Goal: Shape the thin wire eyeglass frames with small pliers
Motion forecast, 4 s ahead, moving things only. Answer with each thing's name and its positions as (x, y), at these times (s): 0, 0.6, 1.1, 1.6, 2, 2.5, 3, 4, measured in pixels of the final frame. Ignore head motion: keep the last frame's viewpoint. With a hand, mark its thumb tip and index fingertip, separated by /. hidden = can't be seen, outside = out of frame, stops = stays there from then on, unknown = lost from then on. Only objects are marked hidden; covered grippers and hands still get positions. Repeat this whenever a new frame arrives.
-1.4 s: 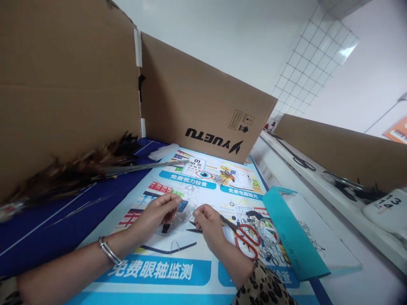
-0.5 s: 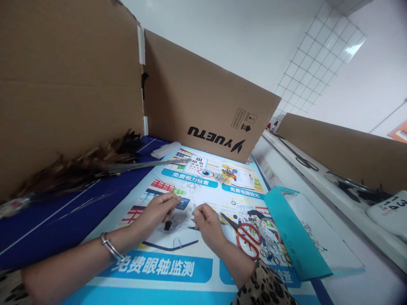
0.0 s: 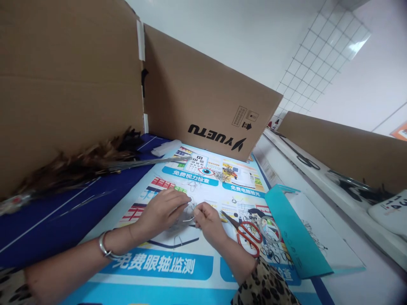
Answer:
thin wire eyeglass frame: (189, 213) (187, 216) (187, 213) (183, 211) (185, 212) (184, 208) (180, 205) (185, 204)
left hand: (184, 204)/(190, 202) (185, 207)/(190, 208) (180, 203)/(183, 203) (178, 197)/(180, 199) (181, 202)/(180, 205) (175, 194)/(176, 197) (169, 190)/(170, 192) (168, 189)/(169, 189)
right hand: (196, 210)/(196, 216) (193, 213)/(193, 219) (196, 212)/(196, 218) (195, 211)/(195, 216) (195, 208)/(194, 211) (196, 208)/(195, 210) (195, 212)/(193, 216) (208, 232)/(205, 225)

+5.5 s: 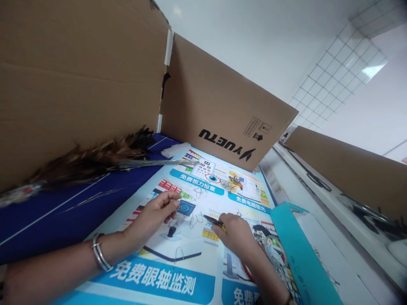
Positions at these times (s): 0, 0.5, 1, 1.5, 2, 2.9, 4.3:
thin wire eyeglass frame: (193, 214) (193, 215) (193, 215) (192, 213) (191, 218) (187, 223) (184, 224)
small yellow-handled pliers: (219, 224) (213, 225) (213, 224) (209, 221) (210, 217) (207, 224) (204, 225)
left hand: (181, 200)/(182, 198) (181, 199)/(180, 198) (181, 200)/(181, 198) (181, 199)/(181, 199) (185, 208)/(188, 206) (185, 211)/(183, 219) (183, 213)/(184, 219)
right hand: (216, 225)/(221, 225) (210, 229)/(217, 228) (209, 228)/(217, 227) (205, 224)/(212, 224) (207, 222)/(215, 219) (202, 229)/(210, 224) (199, 226)/(203, 233)

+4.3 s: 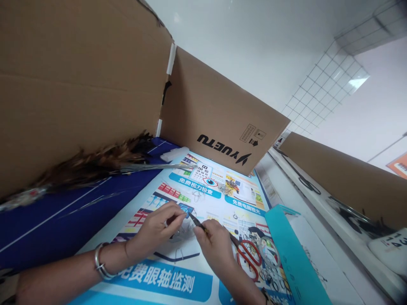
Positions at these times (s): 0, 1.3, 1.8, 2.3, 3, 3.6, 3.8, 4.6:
thin wire eyeglass frame: (184, 225) (197, 236) (196, 236) (195, 239) (193, 239) (191, 233) stops
small yellow-handled pliers: (202, 227) (214, 228) (212, 229) (209, 231) (206, 231) (206, 235) (205, 236) (208, 235)
left hand: (184, 215)/(185, 221) (187, 236)/(192, 235) (191, 229)/(192, 227) (191, 230)/(194, 235) (190, 234)/(191, 228) (192, 226)/(191, 225) (192, 227)/(190, 229) (191, 227)/(190, 232)
right hand: (198, 228)/(201, 235) (218, 221)/(205, 235) (213, 225)/(203, 239) (209, 229)/(199, 243) (206, 230)/(197, 246) (202, 236)/(207, 249) (200, 239)/(204, 246) (203, 238)/(210, 240)

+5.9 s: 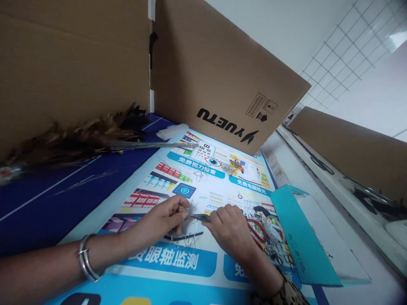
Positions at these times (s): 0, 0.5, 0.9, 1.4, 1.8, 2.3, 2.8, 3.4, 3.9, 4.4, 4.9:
right hand: (205, 225)/(213, 223) (204, 223)/(211, 220) (203, 222)/(208, 223) (207, 218)/(211, 217) (200, 227)/(206, 228) (202, 226)/(207, 226) (202, 228)/(210, 226) (202, 229)/(210, 224) (202, 228)/(208, 224) (202, 228)/(209, 227) (202, 229)/(210, 228)

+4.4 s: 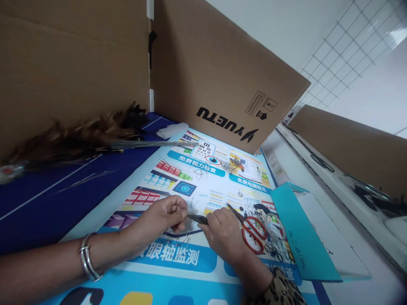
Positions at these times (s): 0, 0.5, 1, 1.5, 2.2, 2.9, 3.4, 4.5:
small yellow-handled pliers: (205, 220) (206, 220) (206, 222) (213, 218) (213, 219) (211, 219) (211, 220) (199, 227)
left hand: (194, 210)/(185, 211) (196, 211)/(188, 213) (194, 213)/(188, 215) (192, 210)/(188, 212) (193, 214)/(188, 215) (189, 210)/(190, 211) (193, 213)/(192, 213) (189, 200)/(186, 203)
right hand: (202, 224)/(209, 224) (202, 226)/(210, 225) (201, 227)/(210, 227) (210, 222)/(216, 220) (207, 223)/(214, 221) (206, 222)/(212, 224) (205, 222)/(211, 224) (195, 232)/(197, 236)

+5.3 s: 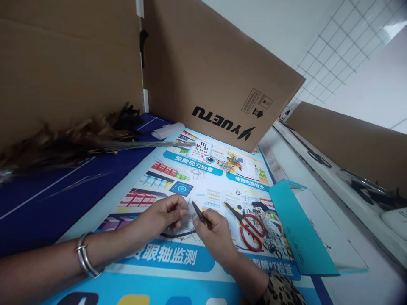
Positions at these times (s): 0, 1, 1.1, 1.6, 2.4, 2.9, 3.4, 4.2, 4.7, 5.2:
small yellow-handled pliers: (203, 219) (200, 221) (203, 218) (212, 212) (213, 220) (202, 219) (217, 213) (207, 218) (215, 213) (214, 213)
left hand: (191, 210)/(184, 213) (191, 211)/(185, 217) (189, 208)/(184, 215) (187, 205)/(182, 211) (183, 198)/(180, 200) (187, 204)/(185, 205) (184, 201)/(181, 205) stops
right hand: (197, 221)/(200, 228) (193, 223)/(196, 227) (196, 220)/(198, 226) (205, 214)/(205, 220) (207, 224)/(210, 225) (189, 232)/(194, 225) (206, 220)/(209, 217) (199, 225)/(197, 225) (204, 224)/(205, 218) (209, 219)/(205, 216)

